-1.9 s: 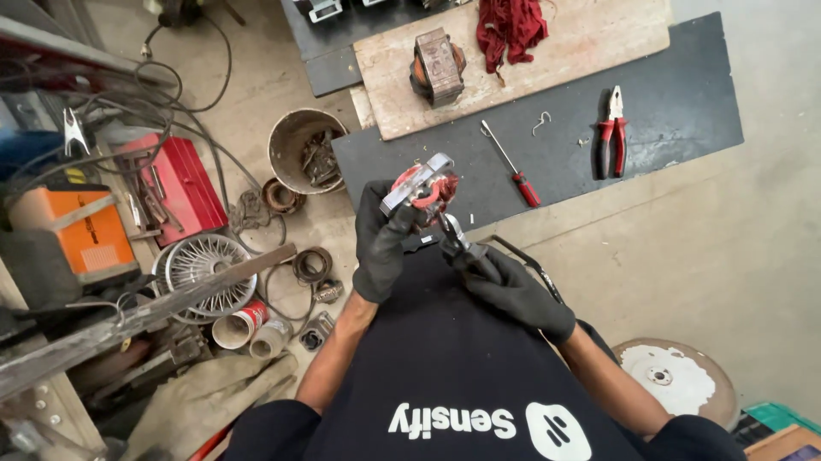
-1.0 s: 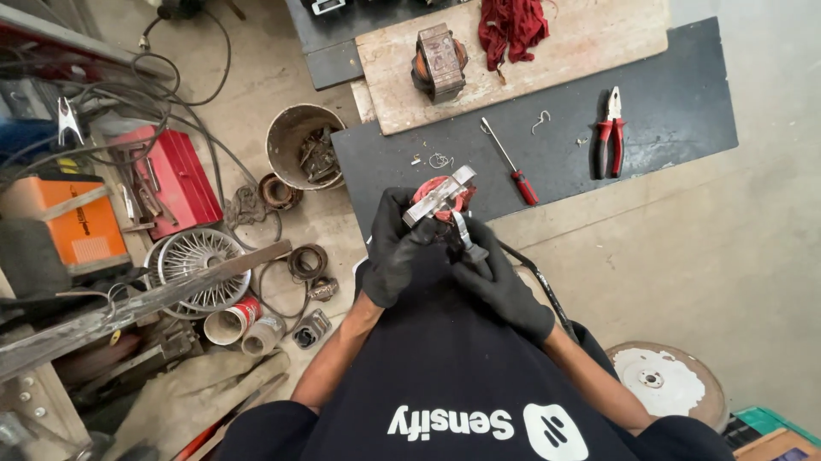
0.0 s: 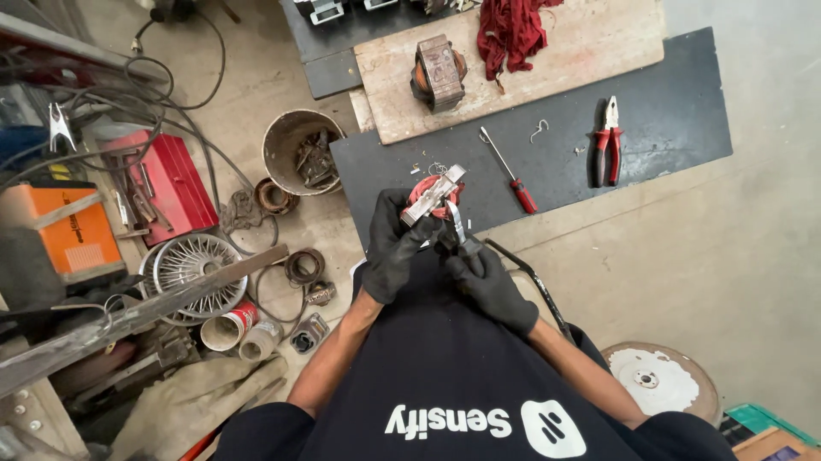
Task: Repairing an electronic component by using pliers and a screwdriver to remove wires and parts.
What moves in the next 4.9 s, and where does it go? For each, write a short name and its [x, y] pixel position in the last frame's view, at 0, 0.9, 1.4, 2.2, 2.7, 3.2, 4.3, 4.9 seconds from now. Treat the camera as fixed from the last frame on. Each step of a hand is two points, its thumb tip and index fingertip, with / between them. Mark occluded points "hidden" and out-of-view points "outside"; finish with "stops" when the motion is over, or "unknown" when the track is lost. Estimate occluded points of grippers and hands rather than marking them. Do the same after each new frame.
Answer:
square metal motor stator with red windings: [434, 197] [400, 175] [394, 178] [392, 190] [429, 218] [453, 232] [479, 240] [469, 249]
dark-handled diagonal cutting pliers: [464, 242] [427, 210] [420, 210] [445, 181] stops
left hand: [435, 216]/[417, 201] [397, 180]/[387, 178] [388, 185]/[379, 179] [366, 186]/[372, 176] [425, 219]/[425, 203] [463, 243]/[463, 225] [482, 249]/[467, 198] [461, 247]/[459, 233]
right hand: [446, 257]/[448, 250] [421, 216]/[428, 196] [419, 221]/[422, 197] [434, 197]/[458, 176] [446, 229]/[441, 199] [469, 233]/[462, 212] [479, 208]/[478, 219] [465, 224]/[471, 231]

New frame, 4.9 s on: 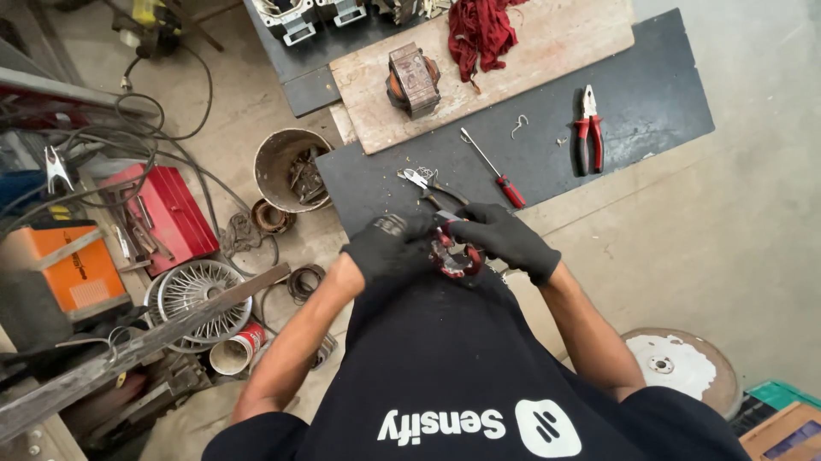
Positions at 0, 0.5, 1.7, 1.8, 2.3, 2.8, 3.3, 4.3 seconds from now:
square metal motor stator with red windings: [455, 250] [444, 245] [409, 194] [405, 183] [398, 192] [427, 232] [435, 215] [425, 196]
left hand: [446, 248]/[443, 235] [430, 238]/[430, 216] [395, 194]/[389, 163] [392, 189]/[382, 159] [366, 207]/[357, 189] [391, 253]/[387, 216] [397, 235]/[394, 200] [378, 197]/[370, 173]
right hand: [449, 226]/[457, 232] [443, 224]/[449, 226] [417, 187]/[415, 158] [411, 182]/[411, 161] [425, 195]/[441, 177] [423, 246]/[444, 227] [443, 227]/[451, 204] [449, 172]/[439, 152]

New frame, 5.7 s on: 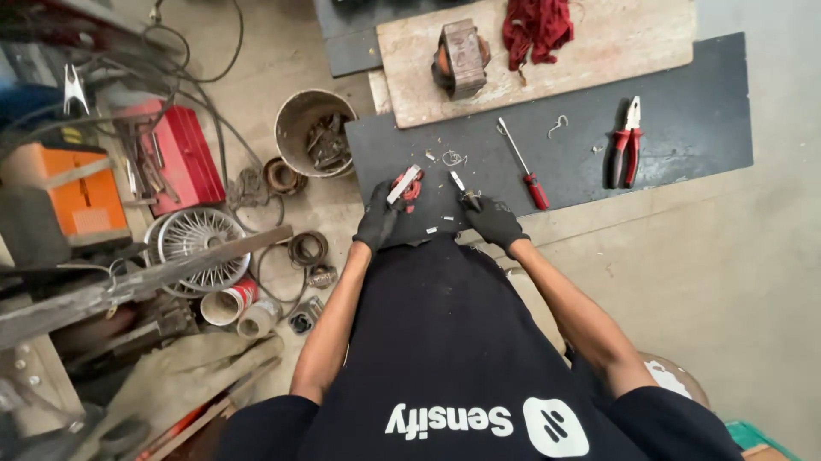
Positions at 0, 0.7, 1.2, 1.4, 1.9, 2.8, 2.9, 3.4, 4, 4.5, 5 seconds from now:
dark-handled diagonal cutting pliers: [468, 196] [445, 212] [443, 209] [442, 206] [434, 203] [430, 202] [431, 207] [452, 215] [441, 212] [436, 212] [434, 213]
left hand: [408, 193]/[398, 180] [399, 192]/[397, 176] [397, 192]/[395, 175] [396, 193]/[392, 175] [397, 190]/[394, 173] [399, 198]/[387, 178] [408, 204]/[392, 180] [390, 182]/[388, 167] [402, 196]/[399, 179] [410, 194]/[405, 176] [409, 195]/[403, 177]
right hand: [463, 213]/[470, 210] [452, 226]/[443, 208] [452, 226]/[442, 210] [443, 221]/[440, 206] [434, 221]/[441, 200] [432, 224]/[436, 199] [431, 225]/[435, 206] [452, 227]/[444, 211] [446, 225]/[443, 212] [438, 225]/[431, 208] [435, 225]/[434, 212]

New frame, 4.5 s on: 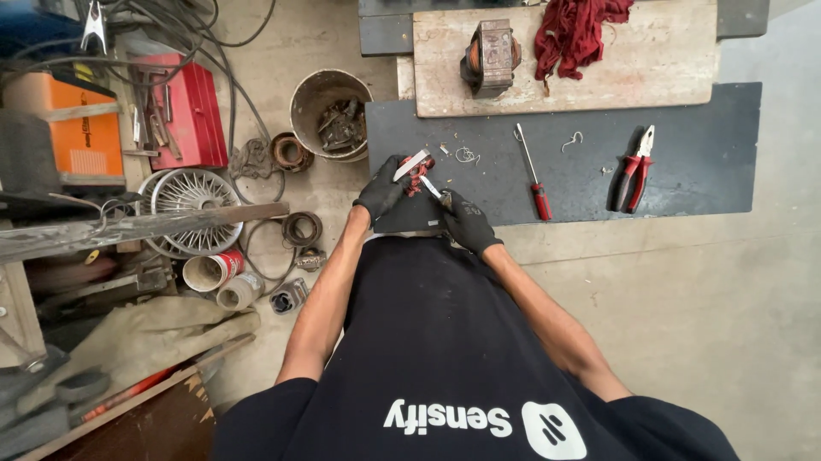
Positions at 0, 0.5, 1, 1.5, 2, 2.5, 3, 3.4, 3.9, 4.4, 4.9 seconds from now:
left hand: [422, 178]/[419, 160] [420, 179]/[417, 160] [427, 184]/[425, 162] [430, 183]/[430, 163] [422, 181]/[420, 162] [419, 166]/[421, 149] [425, 167]/[421, 149] [422, 188]/[418, 173] [440, 195]/[431, 181] [421, 190]/[417, 177] [433, 192]/[428, 177]
right hand: [443, 215]/[439, 198] [440, 215]/[440, 203] [433, 210]/[431, 201] [419, 217]/[438, 199] [425, 205]/[437, 192] [425, 207]/[439, 191] [423, 207]/[439, 190] [420, 217]/[434, 214] [430, 223]/[439, 223] [427, 224]/[436, 222] [423, 219]/[440, 225]

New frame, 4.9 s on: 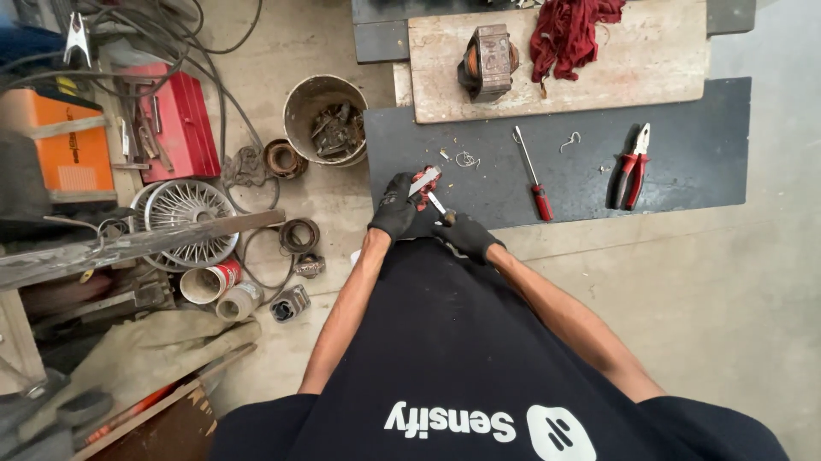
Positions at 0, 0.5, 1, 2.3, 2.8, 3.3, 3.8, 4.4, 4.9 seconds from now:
square metal motor stator with red windings: [423, 183] [418, 177] [414, 174] [414, 174] [415, 180] [410, 176] [410, 175] [405, 168] [386, 166]
dark-handled diagonal cutting pliers: [448, 218] [477, 188] [470, 178] [481, 191] stops
left hand: [437, 196]/[431, 181] [423, 184]/[414, 167] [429, 187]/[415, 160] [419, 190]/[415, 163] [405, 182]/[406, 166] [409, 186]/[410, 166] [404, 182]/[405, 163] [401, 177]/[404, 157] [388, 156]/[390, 152]
right hand: [428, 224]/[445, 229] [468, 206]/[480, 185] [456, 176]/[473, 159] [414, 185]/[414, 159] [411, 180]/[415, 189] [407, 176]/[408, 178] [415, 177]/[419, 179] [400, 173]/[404, 171] [514, 185]/[537, 163]

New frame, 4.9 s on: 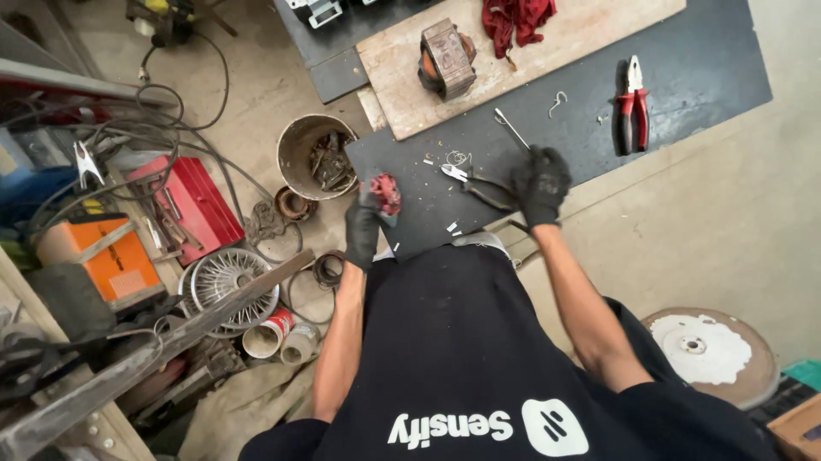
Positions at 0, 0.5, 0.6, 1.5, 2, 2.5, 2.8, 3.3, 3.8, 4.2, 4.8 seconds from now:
square metal motor stator with red windings: [382, 197] [408, 192] [413, 190] [456, 224] [459, 211] [436, 192] [368, 194] [389, 190] [407, 221] [433, 232] [435, 230]
dark-handled diagonal cutting pliers: [476, 186] [476, 186] [476, 186] [476, 186] [476, 186] [476, 186] [476, 186] [480, 183] [499, 196] [492, 259] [494, 259]
red-handled screwdriver: [527, 149] [531, 181] [518, 225] [514, 256] [489, 242] [477, 241] [539, 179] [541, 167] stops
left hand: [381, 188]/[382, 183] [335, 189]/[385, 169] [354, 203]/[378, 167] [447, 230]/[459, 203] [436, 224]/[428, 205] [397, 192]/[388, 168] [357, 209]/[343, 204] [373, 209]/[355, 197] [386, 234]/[400, 217] [424, 254]/[419, 228] [430, 253]/[422, 224]
right hand: [515, 174]/[532, 145] [535, 205]/[536, 180] [533, 250]/[525, 218] [529, 266]/[520, 237] [498, 257]/[500, 234] [488, 237]/[489, 214] [539, 184]/[547, 176] [480, 223]/[488, 186] [500, 225]/[496, 220] [520, 294]/[490, 261] [523, 294]/[486, 259]

